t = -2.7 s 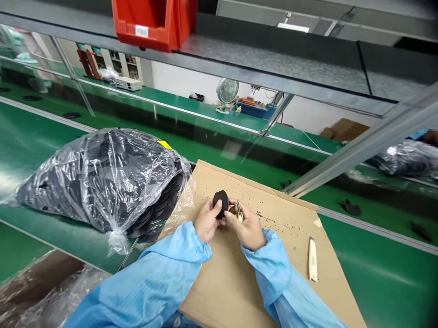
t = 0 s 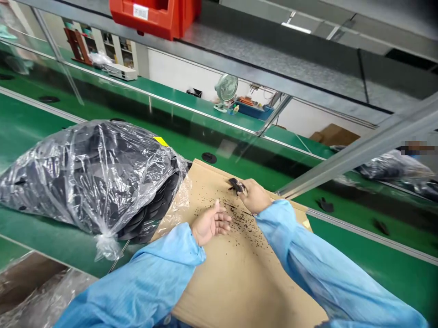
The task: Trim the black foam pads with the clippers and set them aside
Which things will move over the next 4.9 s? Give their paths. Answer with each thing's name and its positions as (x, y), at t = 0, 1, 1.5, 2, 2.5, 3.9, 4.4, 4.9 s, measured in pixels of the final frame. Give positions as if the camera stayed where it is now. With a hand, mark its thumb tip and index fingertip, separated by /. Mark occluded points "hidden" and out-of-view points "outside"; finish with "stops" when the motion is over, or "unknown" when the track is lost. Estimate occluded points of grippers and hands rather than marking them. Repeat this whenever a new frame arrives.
metal clippers: (242, 189) (215, 196) (167, 196) (233, 206) (244, 239) (247, 228) (249, 228) (245, 235)
stack of black foam pads: (234, 185) (217, 215) (221, 216) (225, 216) (229, 217) (227, 219) stops
right hand: (241, 192)/(235, 185) (204, 202)/(202, 194) (149, 195)/(160, 189) (216, 199)/(224, 193) (240, 230)/(235, 231) (235, 224)/(238, 216) (236, 224)/(238, 218) (238, 229)/(237, 226)

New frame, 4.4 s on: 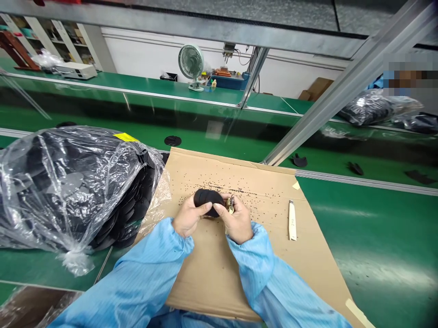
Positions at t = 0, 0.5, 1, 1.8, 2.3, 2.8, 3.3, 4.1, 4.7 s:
metal clippers: (230, 205) (225, 213) (225, 210) (219, 207) (219, 207) (230, 203) (220, 217) (210, 215) (210, 219)
stack of black foam pads: (209, 201) (208, 204) (211, 203) (207, 199) (209, 200) (212, 201) (208, 200) (206, 209) (208, 213)
left hand: (213, 202)/(213, 196) (211, 201)/(212, 202) (207, 197)/(208, 194) (207, 196)/(203, 188) (208, 197)/(204, 189) (208, 199)/(199, 184) (201, 190)/(200, 187) (201, 194)/(204, 191) (205, 198)/(206, 196)
right hand: (216, 205)/(219, 198) (218, 209)/(215, 206) (218, 206)/(218, 203) (217, 206)/(218, 207) (223, 212)/(217, 204) (220, 204)/(219, 202) (208, 218)/(209, 212) (208, 219)/(205, 203) (217, 224)/(205, 209)

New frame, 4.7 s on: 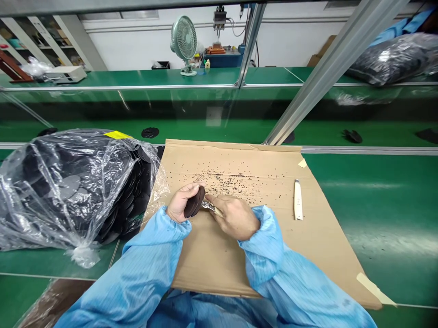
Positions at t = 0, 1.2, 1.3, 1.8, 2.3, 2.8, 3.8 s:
metal clippers: (209, 207) (228, 192) (226, 191) (224, 150) (196, 117) (187, 129) hidden
stack of black foam pads: (194, 201) (156, 203) (157, 204) (162, 163) (163, 119) (171, 128) (172, 132)
left hand: (201, 187)/(203, 185) (194, 181)/(194, 182) (196, 183)/(196, 182) (199, 179)/(200, 179) (203, 180)/(203, 182) (205, 179)/(205, 181) (206, 181)/(206, 184)
right hand: (217, 211)/(204, 198) (215, 192)/(217, 184) (211, 193)/(216, 187) (209, 159)/(216, 156) (198, 123)/(194, 120) (189, 136)/(191, 132) (250, 127)/(251, 131)

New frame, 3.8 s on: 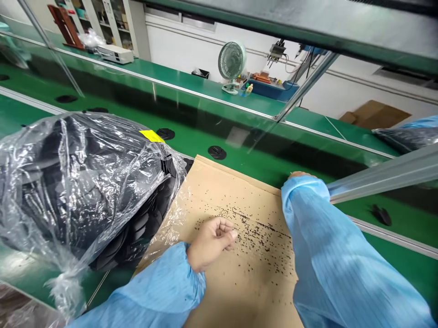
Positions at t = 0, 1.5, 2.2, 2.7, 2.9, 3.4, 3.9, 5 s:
metal clippers: hidden (245, 241) (250, 240) (241, 242) (236, 244) (228, 246) (226, 245) (188, 239)
stack of black foam pads: hidden (210, 203) (207, 201) (208, 206) (203, 208) (199, 211) (200, 214) hidden
left hand: (240, 232)/(233, 228) (230, 224)/(224, 210) (230, 226)/(219, 212) (227, 222)/(224, 218) (226, 220)/(226, 219) (230, 223)/(227, 223) (233, 226)/(228, 224) unknown
right hand: (290, 172)/(293, 178) (241, 239)/(238, 230) (244, 239)/(238, 230) (239, 243)/(233, 232) (234, 246)/(229, 233) (227, 250)/(223, 239) (233, 255)/(224, 246) (177, 243)/(177, 233)

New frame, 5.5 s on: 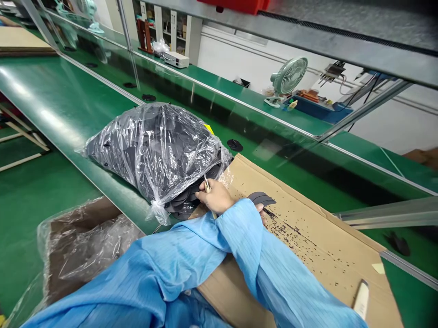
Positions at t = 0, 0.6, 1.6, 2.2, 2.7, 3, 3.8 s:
metal clippers: (207, 187) (321, 241) (288, 234) (296, 238) (297, 240) (298, 240) (292, 247)
stack of black foam pads: hidden (263, 206) (275, 221) (281, 223) (283, 228) (284, 230) (286, 231)
right hand: (199, 194)/(201, 189) (298, 224)/(308, 220) (278, 229)/(277, 223) (283, 228)/(285, 232) (281, 230)/(285, 230) (280, 229)/(285, 231) (283, 236)/(279, 232)

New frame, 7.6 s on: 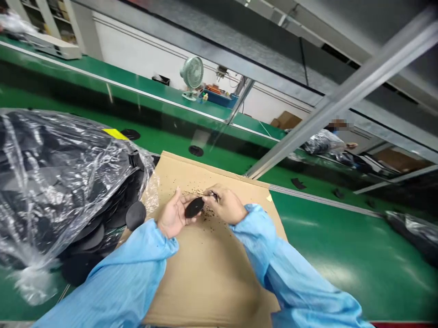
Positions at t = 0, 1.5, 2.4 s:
metal clippers: (215, 196) hidden (209, 207)
round black foam pad: (194, 208) (191, 205) (193, 220)
left hand: (184, 190)/(196, 197) (200, 199)/(197, 197) (195, 197)/(199, 198)
right hand: (207, 196)/(205, 195) (222, 146)/(223, 145) (205, 206)/(205, 199)

